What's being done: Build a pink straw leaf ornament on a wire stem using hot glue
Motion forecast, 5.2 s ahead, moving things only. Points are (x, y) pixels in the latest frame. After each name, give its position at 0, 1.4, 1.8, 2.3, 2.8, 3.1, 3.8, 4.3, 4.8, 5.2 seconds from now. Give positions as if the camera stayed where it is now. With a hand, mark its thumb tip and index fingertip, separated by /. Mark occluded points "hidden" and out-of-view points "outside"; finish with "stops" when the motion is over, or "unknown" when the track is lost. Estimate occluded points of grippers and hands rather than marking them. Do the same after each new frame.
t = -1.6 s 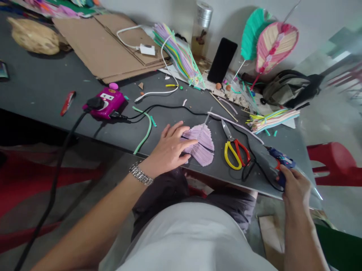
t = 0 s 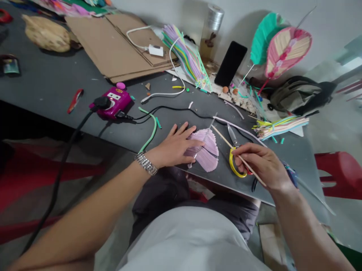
wooden stick: (238, 155) (221, 140) (226, 142) (226, 144) (226, 144) (226, 144) (227, 142) (227, 142) (225, 142) (223, 144)
right hand: (237, 154)/(233, 155) (199, 150)/(197, 153) (201, 151)/(198, 154) (202, 151)/(198, 154) (200, 153)/(197, 156) (199, 154)/(196, 156) (202, 151)/(198, 154) (203, 151)/(199, 155) (201, 151)/(198, 154) (199, 153)/(197, 158)

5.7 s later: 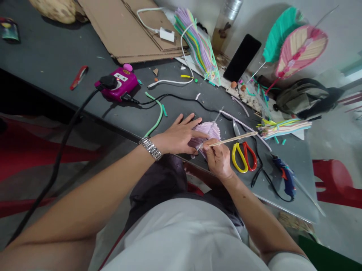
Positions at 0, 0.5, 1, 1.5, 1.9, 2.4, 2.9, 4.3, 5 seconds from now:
wooden stick: (231, 140) (233, 137) (232, 142) (234, 139) (236, 140) (236, 143) (235, 140) (238, 139) (239, 138)
right hand: (205, 146)/(201, 149) (206, 146)/(202, 149) (205, 146)/(201, 149) (206, 146)/(202, 149) (209, 145)/(204, 147) (208, 145)/(203, 147) (206, 146)/(202, 148) (210, 142)/(205, 146) (213, 139)/(208, 143)

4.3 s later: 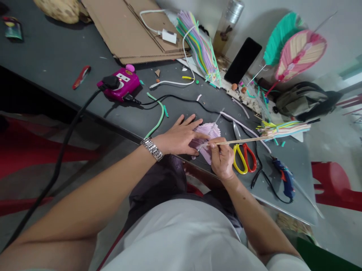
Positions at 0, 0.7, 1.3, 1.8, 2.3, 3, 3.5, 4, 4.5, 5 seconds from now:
wooden stick: (239, 141) (239, 140) (236, 136) (235, 135) (229, 138) (229, 140) (233, 137) (230, 130) (222, 137) (325, 150)
right hand: (211, 143)/(206, 147) (214, 140)/(208, 144) (212, 140)/(207, 146) (211, 142)/(207, 147) (207, 146)/(203, 149) (206, 147)/(202, 150) (208, 145)/(204, 148) (206, 141)/(204, 144) (206, 141)/(201, 141) (302, 159)/(298, 165)

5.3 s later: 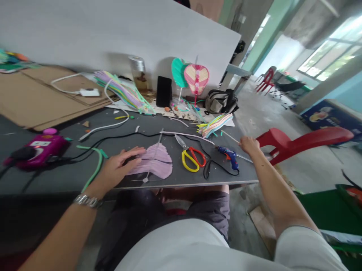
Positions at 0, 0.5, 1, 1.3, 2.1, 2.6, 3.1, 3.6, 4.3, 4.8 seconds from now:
pink heart-shaped leaf on wire stem: (153, 161) (149, 163) (132, 167) (168, 125) (172, 174) (177, 174) (178, 178) (178, 179) (171, 178) (180, 177)
left hand: (142, 160)/(145, 153) (118, 154)/(121, 160) (33, 165)/(46, 171) (78, 164)/(89, 170) (177, 193)/(172, 196) (133, 163)/(137, 157) (151, 160)/(147, 159) (151, 161)/(154, 160) (159, 158)/(157, 160) (152, 161)/(151, 157)
right hand: (238, 144)/(240, 144) (178, 144)/(177, 146) (155, 137)/(152, 141) (157, 158)/(163, 158) (167, 212)/(168, 209) (177, 213)/(175, 208) (173, 209)/(172, 205) (175, 208)/(177, 204) (172, 206)/(175, 203) (175, 205)/(178, 202)

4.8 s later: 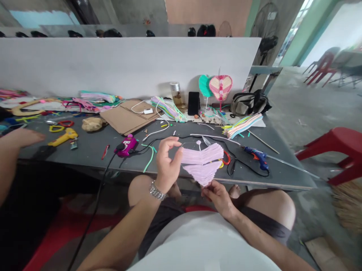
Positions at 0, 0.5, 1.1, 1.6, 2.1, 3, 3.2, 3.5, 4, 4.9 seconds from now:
left hand: (182, 147)/(182, 146) (204, 161)/(203, 152) (200, 153)/(201, 154) (206, 143)/(206, 144) (205, 150)/(205, 151) (202, 148)/(201, 149) (202, 149)/(202, 149) (202, 144)/(202, 146) (197, 151)/(194, 153) (181, 147)/(180, 151)
right hand: (201, 190)/(204, 191) (201, 191)/(202, 193) (198, 195)/(200, 194) (204, 190)/(205, 191) (222, 160)/(222, 169) (217, 141)/(213, 150) (218, 141)/(215, 151) (214, 145)/(216, 149) stops

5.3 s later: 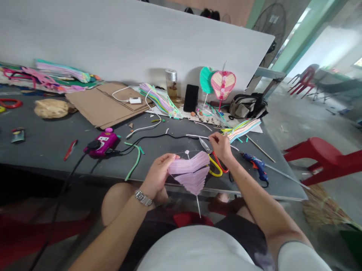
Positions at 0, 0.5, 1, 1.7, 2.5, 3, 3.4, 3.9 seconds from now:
pink heart-shaped leaf on wire stem: (192, 172) (190, 171) (190, 178) (193, 177) (198, 176) (198, 180) (194, 183) (193, 188)
long pale pink pipe cleaner: (214, 139) (215, 139) (207, 166) (204, 166) (207, 169) (212, 190) (194, 165) (190, 170)
left hand: (179, 156)/(180, 159) (176, 159)/(177, 156) (180, 164)/(178, 163) (182, 157)/(182, 161) (186, 156)/(183, 161) (191, 157)/(189, 161) (192, 161)/(186, 159) (192, 169)/(188, 167)
right hand: (208, 138)/(208, 142) (199, 131)/(197, 132) (187, 166)/(183, 169) (194, 163)/(189, 164) (249, 132)/(245, 139) (202, 162)/(202, 153) (196, 167)/(194, 161) (194, 173)/(193, 168)

